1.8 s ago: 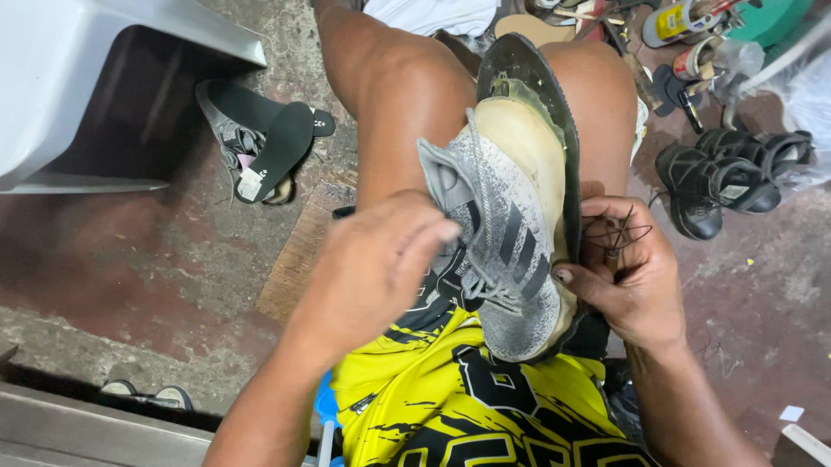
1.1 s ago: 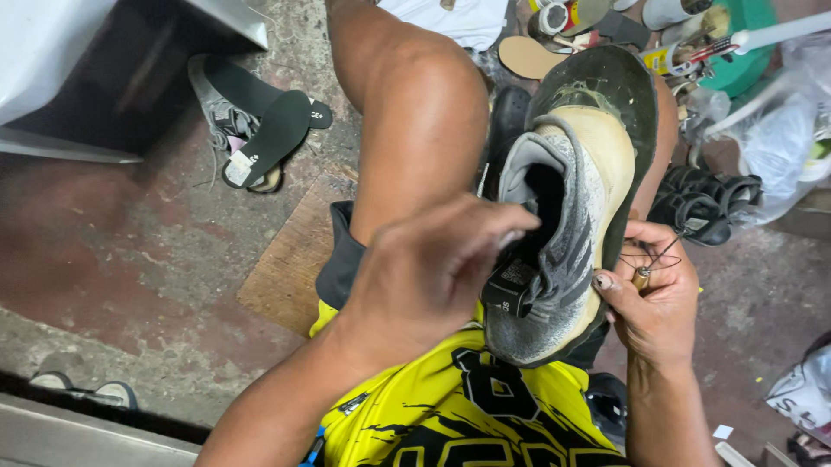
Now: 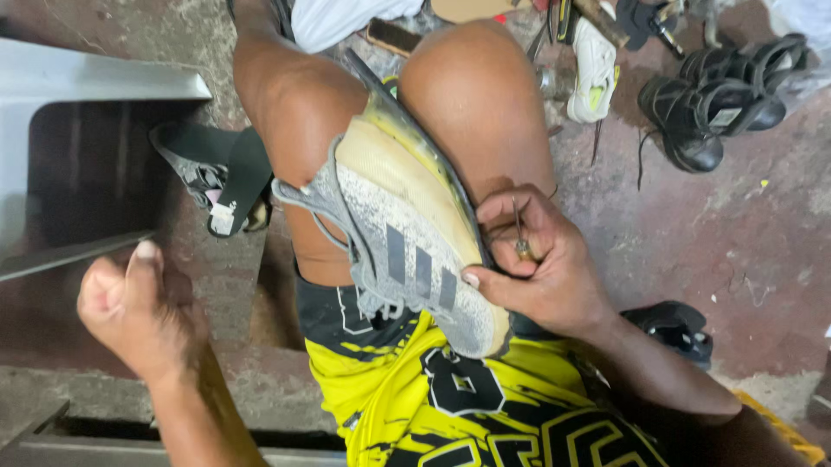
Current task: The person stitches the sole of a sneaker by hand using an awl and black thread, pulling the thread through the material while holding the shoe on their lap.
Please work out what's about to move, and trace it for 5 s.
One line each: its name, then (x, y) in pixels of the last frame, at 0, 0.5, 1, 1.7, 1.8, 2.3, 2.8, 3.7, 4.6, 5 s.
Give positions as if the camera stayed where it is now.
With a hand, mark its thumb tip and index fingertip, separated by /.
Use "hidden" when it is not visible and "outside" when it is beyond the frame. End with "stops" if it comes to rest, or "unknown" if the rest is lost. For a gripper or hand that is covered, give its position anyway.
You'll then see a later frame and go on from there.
grey sneaker with loose black sole: (409, 227) (411, 223) (402, 212) (408, 220) (409, 222) (409, 212) (393, 198) (407, 221) (406, 214) (399, 214)
wooden-handled stitching awl: (522, 243) (538, 254) (518, 240) (594, 197) (578, 198) (514, 157) (502, 102) (557, 217) (511, 211) (507, 236)
black thread: (506, 231) (507, 223) (555, 193) (510, 234) (507, 234) hidden hidden (508, 214) (523, 201) (530, 194)
left hand: (155, 243)/(132, 299) (367, 272)/(374, 248) (396, 259)/(398, 247) (399, 275)/(403, 244) (407, 277)/(408, 243) (427, 257)/(417, 216) (422, 251)/(414, 206) (420, 246)/(424, 239) (421, 251)/(418, 248) (416, 249)/(420, 238)
right hand: (468, 275)/(484, 221) (494, 305)/(508, 182) (491, 299)/(486, 212) (605, 191)/(587, 213) (592, 184)/(577, 217) (496, 172)/(500, 199) (474, 117)/(485, 151) (558, 218)/(538, 192) (517, 222)/(497, 194) (511, 242)/(486, 221)

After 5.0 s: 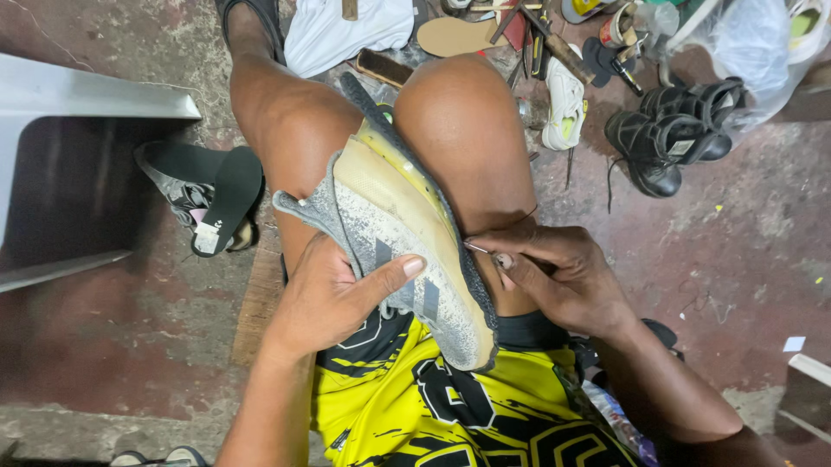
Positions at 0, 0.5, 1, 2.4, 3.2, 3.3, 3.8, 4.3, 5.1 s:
grey sneaker with loose black sole: (400, 233) (397, 232) (406, 239) (400, 234) (409, 231) (408, 229) (423, 226) (462, 221) (451, 228)
wooden-handled stitching awl: (499, 257) (508, 259) (506, 258) (542, 235) (541, 252) (538, 251) (526, 234) (554, 239) (554, 243)
black thread: (519, 218) (524, 214) hidden hidden hidden hidden hidden (308, 262) (310, 222)
left hand: (415, 266)/(418, 256) (413, 265)/(416, 249) (428, 273)/(425, 261) (377, 282)/(393, 265) (438, 278)/(438, 224) (436, 276)/(439, 225) (397, 278)/(392, 265) (153, 251)/(174, 252) (332, 268)/(343, 286)
right hand: (502, 262)/(479, 243) (502, 265)/(476, 243) (519, 262)/(483, 241) (518, 241)/(495, 233) (510, 251)/(489, 245) (508, 249)/(491, 247) (500, 242)/(501, 240) (529, 248)/(536, 244) (526, 249)/(524, 244)

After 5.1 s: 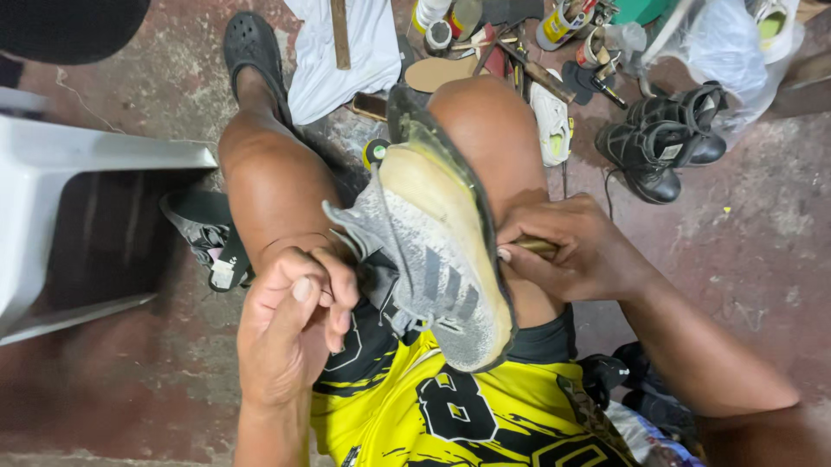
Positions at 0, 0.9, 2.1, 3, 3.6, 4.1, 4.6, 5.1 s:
grey sneaker with loose black sole: (435, 240) (401, 252) (408, 247) (404, 224) (406, 203) (399, 215) (404, 219) (412, 209)
wooden-handled stitching awl: (532, 246) hidden hidden (542, 249) (529, 270) (571, 254) (544, 263) (518, 272)
black thread: (299, 237) hidden hidden (523, 248) (486, 254) (495, 268) (546, 213) (529, 215)
left hand: (319, 278)/(332, 295) (388, 282)/(405, 288) (409, 285)/(420, 260) (508, 286)/(502, 253) (478, 249)/(473, 239) (514, 277)/(504, 193) (517, 285)/(498, 186) (507, 274)/(499, 195)
right hand: (507, 255)/(504, 250) (477, 264)/(475, 250) (483, 266)/(519, 245) (524, 266)/(584, 252) (499, 276)/(494, 257) (522, 278)/(523, 262) (670, 114)/(670, 113) (522, 260)/(506, 229)

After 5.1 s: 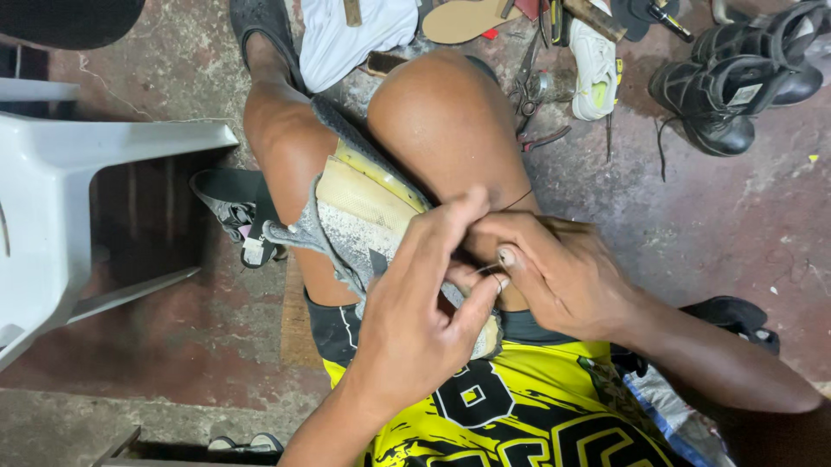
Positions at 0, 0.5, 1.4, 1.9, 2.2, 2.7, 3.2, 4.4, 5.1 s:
grey sneaker with loose black sole: (366, 218) (380, 245) (380, 244) (388, 242) (387, 240) (378, 248) (390, 238) (400, 234) (379, 241)
wooden-handled stitching awl: (506, 266) (500, 267) (486, 262) (504, 268) (531, 257) (524, 249) (543, 185) (530, 208) (515, 261)
black thread: (512, 208) (485, 245) (559, 204) (489, 235) (485, 239) (476, 255) (479, 234) (467, 235) (520, 203)
left hand: (482, 280)/(460, 198) (355, 289)/(346, 290) (236, 301)/(204, 346) (377, 289)/(375, 263) (393, 289)/(382, 277) (370, 278)/(348, 286) (397, 288)/(397, 265) (371, 312)/(368, 288) (397, 263)/(399, 247)
right hand: (512, 253)/(493, 219) (452, 301)/(456, 229) (440, 291)/(444, 223) (464, 303)/(471, 198) (489, 320)/(482, 193) (489, 262)/(499, 261) (542, 187)/(533, 210) (558, 157)/(515, 195) (487, 260)/(457, 237)

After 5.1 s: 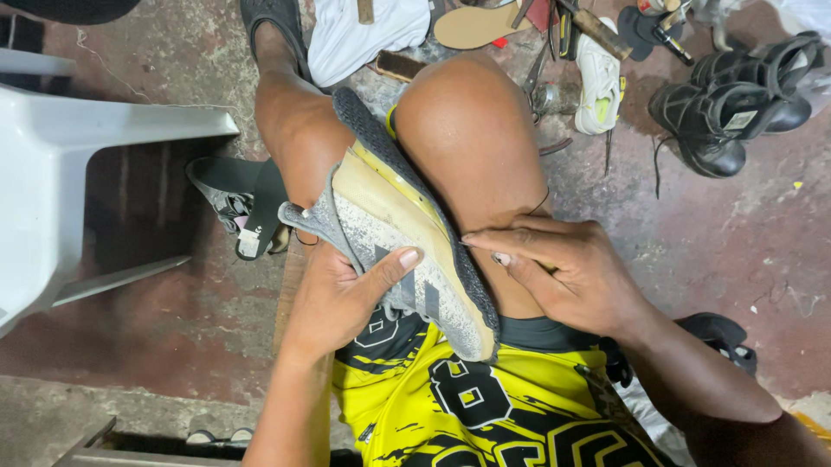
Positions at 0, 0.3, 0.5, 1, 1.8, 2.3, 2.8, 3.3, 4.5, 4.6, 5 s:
grey sneaker with loose black sole: (396, 233) (398, 228) (399, 229) (400, 231) (412, 240) (409, 226) (409, 231) (409, 234) (415, 237) (422, 252) (411, 254)
wooden-handled stitching awl: (532, 262) (533, 255) (533, 255) (490, 246) (537, 236) (533, 232) (522, 242) (502, 232) (522, 237) (519, 249) (500, 260)
black thread: (535, 208) (541, 202) (541, 203) (299, 240) (299, 240) (299, 240) (299, 240) (300, 245) hidden hidden hidden
left hand: (413, 257)/(415, 241) (414, 255)/(419, 238) (415, 255)/(419, 240) (420, 256)/(419, 250) (380, 294)/(379, 278) (413, 261)/(408, 213) (419, 264)/(420, 217) (391, 279)/(392, 256) (310, 265)/(324, 279) (346, 256)/(362, 269) (383, 278)/(392, 275)
right hand: (503, 260)/(476, 235) (503, 255)/(474, 232) (503, 256)/(473, 232) (499, 248)/(473, 231) (513, 241)/(485, 234) (512, 233)/(486, 226) (503, 244)/(475, 238) (481, 241)/(485, 237) (489, 247)/(493, 244) (488, 253)/(489, 246) (476, 269)/(478, 260)

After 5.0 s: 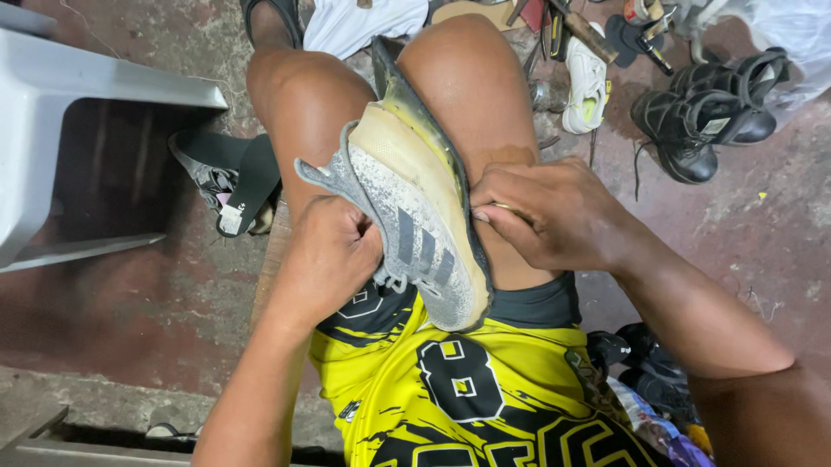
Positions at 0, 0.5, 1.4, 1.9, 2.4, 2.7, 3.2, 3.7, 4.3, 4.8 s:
grey sneaker with loose black sole: (413, 201) (403, 195) (409, 198) (390, 148) (391, 144) (423, 152) (426, 135) (384, 160) (397, 139) (400, 182)
wooden-handled stitching awl: (504, 208) (518, 193) (539, 169) (539, 203) (528, 205) hidden hidden hidden (511, 222) (513, 216)
black thread: hidden hidden (499, 193) (514, 195) hidden hidden hidden hidden (529, 159) (490, 207)
left hand: (382, 225)/(391, 225) (397, 221)/(408, 201) (377, 240)/(370, 250) (497, 221)/(482, 186) (482, 195)/(487, 171) (494, 187)/(516, 136) (516, 200)/(510, 173) (511, 232)/(486, 120) (504, 224)/(498, 131) (359, 218)/(352, 214)
right hand: (478, 217)/(481, 208) (477, 211)/(475, 199) (516, 180)/(570, 169) (530, 208)/(592, 196) (498, 242)/(504, 172) (501, 212)/(497, 175) (433, 171)/(435, 149) (563, 88)/(578, 87) (537, 212)/(521, 182) (465, 245)/(478, 169)

